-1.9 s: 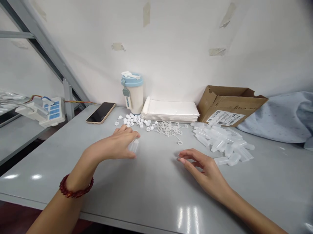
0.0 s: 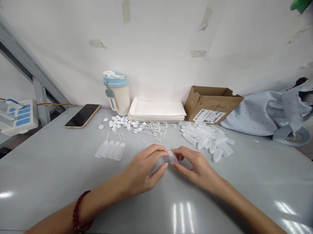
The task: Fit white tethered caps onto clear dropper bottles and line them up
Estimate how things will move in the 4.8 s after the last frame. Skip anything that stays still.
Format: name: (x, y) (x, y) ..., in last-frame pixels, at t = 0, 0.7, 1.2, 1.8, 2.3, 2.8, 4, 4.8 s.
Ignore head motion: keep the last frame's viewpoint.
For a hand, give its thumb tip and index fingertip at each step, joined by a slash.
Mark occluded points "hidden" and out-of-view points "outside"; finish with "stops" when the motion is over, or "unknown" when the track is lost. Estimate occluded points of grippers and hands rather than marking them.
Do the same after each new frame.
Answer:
clear dropper bottle: (173, 158) (170, 157) (170, 158) (167, 164) (150, 155) (128, 151) (124, 154) (126, 155)
white tethered cap: (167, 150) (163, 150) (168, 151) (168, 154) (152, 144) (130, 140) (127, 146) (127, 146)
left hand: (165, 165)/(173, 158) (161, 168)/(171, 164) (165, 165)/(170, 153) (166, 169)/(172, 155) (150, 162)/(154, 148) (128, 157)/(129, 148) (124, 160)/(128, 149) (129, 162)/(127, 152)
right hand: (174, 162)/(170, 158) (174, 163)/(167, 152) (171, 162)/(171, 156) (165, 163)/(172, 157) (168, 160)/(171, 155) (170, 157)/(172, 155) stops

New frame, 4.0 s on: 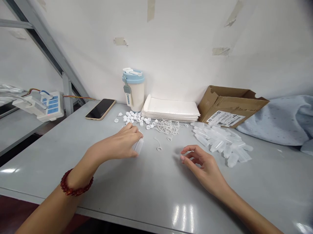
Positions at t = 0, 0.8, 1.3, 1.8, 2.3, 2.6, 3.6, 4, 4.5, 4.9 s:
white tethered cap: (159, 148) (159, 148) (159, 148) (159, 148) (159, 148) (162, 148) (174, 149) (177, 150) (180, 154) (180, 156)
left hand: (137, 153)/(140, 144) (143, 156)/(140, 146) (136, 154)/(140, 146) (134, 154)/(139, 143) (159, 150)/(158, 151) (164, 147)/(165, 150) (173, 153)/(177, 154) (175, 153)/(182, 156) (178, 156)/(182, 158) (179, 158)/(182, 160)
right hand: (182, 156)/(183, 155) (183, 155)/(183, 155) (183, 156)/(184, 154) (183, 156)/(183, 155) (201, 142)/(202, 141) (206, 142)/(202, 139) (181, 162)/(180, 157) (181, 164)/(180, 157) (180, 166)/(178, 152) (182, 166)/(178, 155)

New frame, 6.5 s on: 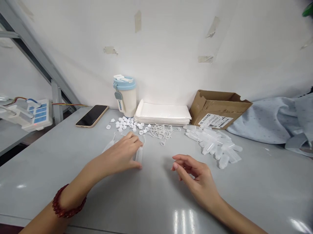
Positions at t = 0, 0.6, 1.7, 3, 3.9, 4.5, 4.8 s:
clear dropper bottle: (139, 156) (136, 155) (149, 156) (166, 158) (138, 156) stops
white tethered cap: (141, 146) (139, 146) (149, 148) hidden (142, 148) hidden hidden
left hand: (143, 166)/(141, 154) (140, 165)/(139, 152) (147, 168)/(146, 152) (169, 161)/(165, 152) (133, 162)/(142, 153) (129, 161)/(138, 154) (131, 162)/(140, 154)

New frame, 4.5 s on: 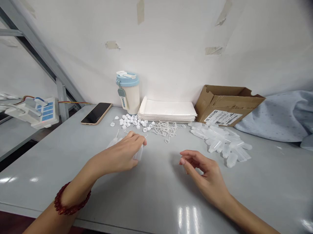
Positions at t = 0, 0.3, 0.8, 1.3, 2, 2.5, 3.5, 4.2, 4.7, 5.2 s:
white tethered cap: hidden hidden hidden hidden hidden (167, 139) (171, 156) (171, 153) (169, 148) (170, 148)
left hand: (133, 159)/(143, 152) (135, 160)/(144, 152) (135, 159)/(144, 152) (132, 160)/(144, 154) (164, 154)/(162, 141) (166, 152)/(169, 152) (170, 159)/(174, 162) (169, 157)/(172, 160) (167, 152)/(169, 153) (167, 152)/(169, 152)
right hand: (183, 161)/(179, 158) (183, 160)/(179, 157) (183, 160)/(180, 157) (183, 160)/(180, 157) (194, 148)/(192, 145) (210, 142)/(206, 138) (211, 141)/(219, 138) (208, 137)/(206, 134) (182, 160)/(176, 155) (181, 162)/(177, 159)

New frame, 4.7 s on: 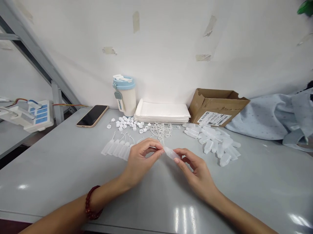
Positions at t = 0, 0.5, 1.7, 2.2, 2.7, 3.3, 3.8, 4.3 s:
clear dropper bottle: (172, 154) (172, 155) (175, 159) (175, 160) (174, 162) (172, 165) (166, 165) (145, 157)
white tethered cap: (164, 148) (165, 148) (175, 150) (176, 152) (174, 153) (173, 156) (168, 155) (147, 148)
left hand: (162, 151)/(164, 152) (162, 151)/(164, 151) (168, 165)/(176, 163) (165, 162)/(175, 156) (164, 163)/(175, 158) (177, 185)/(176, 157) (165, 170)/(169, 157) (142, 163)/(148, 152)
right hand: (176, 158)/(171, 154) (176, 160)/(171, 157) (173, 164)/(173, 148) (173, 165)/(176, 154) (172, 166)/(176, 156) (169, 164)/(175, 157) (167, 166)/(172, 163) (171, 161)/(173, 159)

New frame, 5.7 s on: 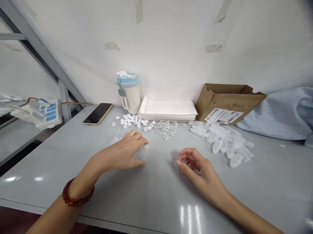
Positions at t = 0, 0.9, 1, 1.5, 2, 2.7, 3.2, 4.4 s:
clear dropper bottle: hidden hidden hidden (194, 132) (181, 155) (180, 164) (182, 162) (179, 166)
white tethered cap: hidden hidden hidden hidden (171, 146) (177, 154) (180, 151) (178, 155)
left hand: (144, 162)/(146, 150) (157, 144)/(156, 140) (159, 143)/(159, 141) (168, 140)/(165, 144) (168, 149)/(173, 152) (173, 156)/(181, 158) (179, 164)/(184, 153) (176, 171)/(181, 159)
right hand: (178, 161)/(180, 158) (198, 138)/(192, 133) (198, 138)/(192, 134) (201, 139)/(193, 135) (182, 154)/(183, 152) (179, 159)/(173, 151) (183, 154)/(176, 149) (180, 156)/(177, 156)

